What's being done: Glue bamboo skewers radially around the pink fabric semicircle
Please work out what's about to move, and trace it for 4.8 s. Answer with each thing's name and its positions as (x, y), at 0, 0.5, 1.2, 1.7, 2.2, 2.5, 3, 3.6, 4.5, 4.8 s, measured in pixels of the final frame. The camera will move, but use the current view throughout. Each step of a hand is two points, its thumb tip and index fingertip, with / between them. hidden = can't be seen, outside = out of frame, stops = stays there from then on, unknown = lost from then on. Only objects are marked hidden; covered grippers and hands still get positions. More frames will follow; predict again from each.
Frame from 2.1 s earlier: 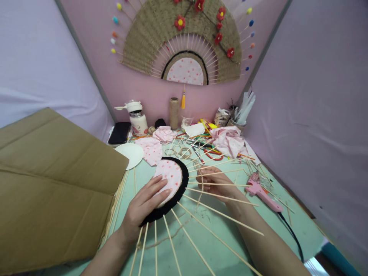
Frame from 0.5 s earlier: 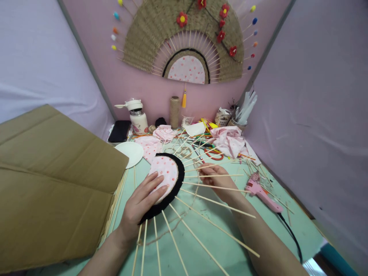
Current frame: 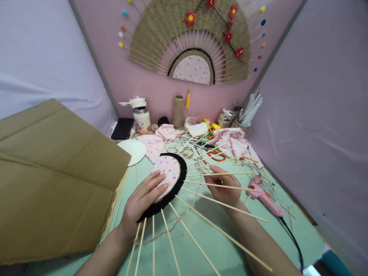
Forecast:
pink hot glue gun: (263, 196) (263, 196) (263, 196) (263, 196) (263, 196) (263, 196) (263, 196) (258, 187) (280, 174) (249, 180)
jute twine strand: (201, 175) (206, 179) (207, 179) (208, 178) (205, 172) (198, 175) (201, 179) (207, 171) stops
left hand: (160, 209)/(168, 186) (162, 213)/(171, 190) (162, 214)/(171, 191) (157, 207)/(169, 191) (152, 201)/(168, 190) (155, 202)/(169, 190) (158, 201)/(172, 191) stops
right hand: (207, 174)/(207, 166) (209, 175)/(206, 170) (209, 175)/(208, 172) (229, 185)/(243, 178) (250, 169)/(247, 165) (216, 174)/(198, 172) (213, 175)/(202, 177) (264, 196)/(264, 192) (276, 179)/(264, 180) (250, 186)/(240, 195)

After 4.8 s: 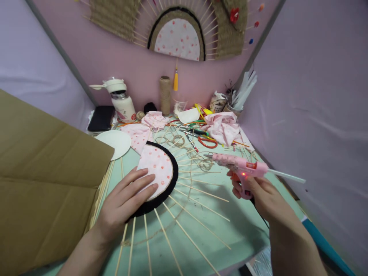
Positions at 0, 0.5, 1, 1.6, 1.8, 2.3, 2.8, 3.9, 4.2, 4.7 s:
pink hot glue gun: (241, 168) (219, 173) (219, 174) (219, 174) (218, 173) (219, 174) (219, 174) (266, 163) (257, 170) (257, 179)
left hand: (139, 198)/(158, 186) (141, 202)/(158, 188) (141, 201)/(158, 189) (143, 203)/(159, 189) (142, 202)/(158, 189) (143, 202)/(159, 189) (144, 201)/(160, 190) (143, 202)/(160, 188) (139, 202)/(156, 185) (134, 214)/(148, 187)
right hand: (241, 172)/(231, 181) (222, 179)/(227, 198) (222, 180)/(228, 199) (221, 180)/(227, 200) (221, 180)/(227, 199) (220, 180)/(227, 200) (220, 180)/(227, 200) (257, 170)/(256, 174) (257, 174)/(261, 174) (212, 166)/(211, 167)

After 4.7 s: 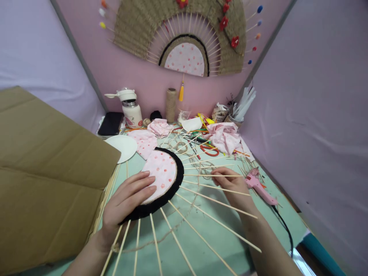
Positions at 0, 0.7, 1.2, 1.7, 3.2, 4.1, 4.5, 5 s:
pink semicircle fan frame with skewers: (168, 186) (174, 190) (174, 190) (173, 191) (136, 160) (149, 168) (154, 180) (155, 182)
pink hot glue gun: (259, 187) (259, 187) (259, 187) (259, 187) (253, 180) (228, 172) (224, 178) (220, 180)
jute twine strand: (201, 172) (204, 178) (204, 178) (205, 177) (183, 175) stops
left hand: (143, 213)/(156, 188) (145, 214)/(161, 192) (145, 218)/(162, 193) (145, 217)/(159, 191) (130, 173)/(124, 164) (140, 184)/(136, 174) (138, 205)/(141, 182) (135, 211)/(141, 185)
right hand: (214, 172)/(213, 173) (201, 176)/(204, 175) (201, 175)/(206, 176) (203, 173)/(206, 174) (253, 184)/(254, 185) (222, 175)/(212, 170) (218, 178)/(205, 178) (216, 178)/(205, 170)

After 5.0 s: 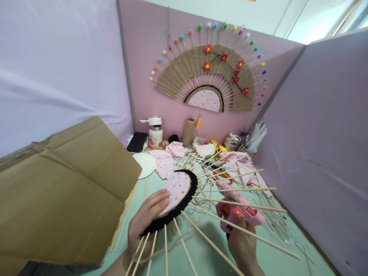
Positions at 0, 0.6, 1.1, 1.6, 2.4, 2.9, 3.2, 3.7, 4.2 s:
pink semicircle fan frame with skewers: (181, 199) (181, 200) (181, 200) (182, 200) (181, 200) (181, 200) (183, 201) (190, 205) (191, 206)
pink hot glue gun: (239, 209) (238, 208) (237, 209) (238, 209) (237, 208) (237, 209) (240, 206) (274, 222) (290, 230)
jute twine strand: (204, 201) (204, 201) (204, 201) (204, 201) (204, 201) (204, 201) (204, 201) (204, 201) (221, 208)
left hand: (163, 223)/(170, 200) (165, 224)/(170, 201) (167, 224)/(171, 201) (166, 224)/(170, 201) (167, 224)/(170, 201) (166, 224)/(170, 201) (167, 227)/(172, 203) (169, 230)/(177, 206) (172, 228)/(180, 206)
right hand: (235, 206)/(222, 197) (234, 206)/(222, 207) (232, 207)/(222, 206) (232, 208)/(222, 206) (232, 208)/(222, 210) (232, 208)/(222, 206) (233, 206)/(226, 199) (276, 224)/(282, 227) (197, 211)/(188, 196)

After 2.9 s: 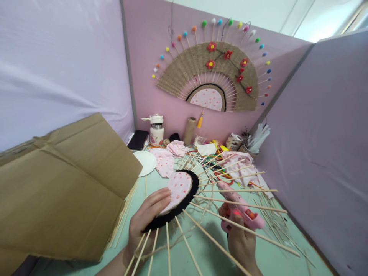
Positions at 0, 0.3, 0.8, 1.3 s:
pink semicircle fan frame with skewers: (182, 199) (184, 200) (191, 204) (192, 205)
pink hot glue gun: (239, 209) (242, 207) (275, 223) (293, 232)
jute twine strand: (205, 201) (205, 201) (205, 201) (225, 207)
left hand: (166, 223)/(171, 200) (167, 226)/(173, 201) (169, 229)/(177, 205) (172, 226)/(181, 205)
right hand: (233, 208)/(223, 206) (235, 206)/(227, 199) (277, 225)/(282, 229) (198, 210)/(188, 195)

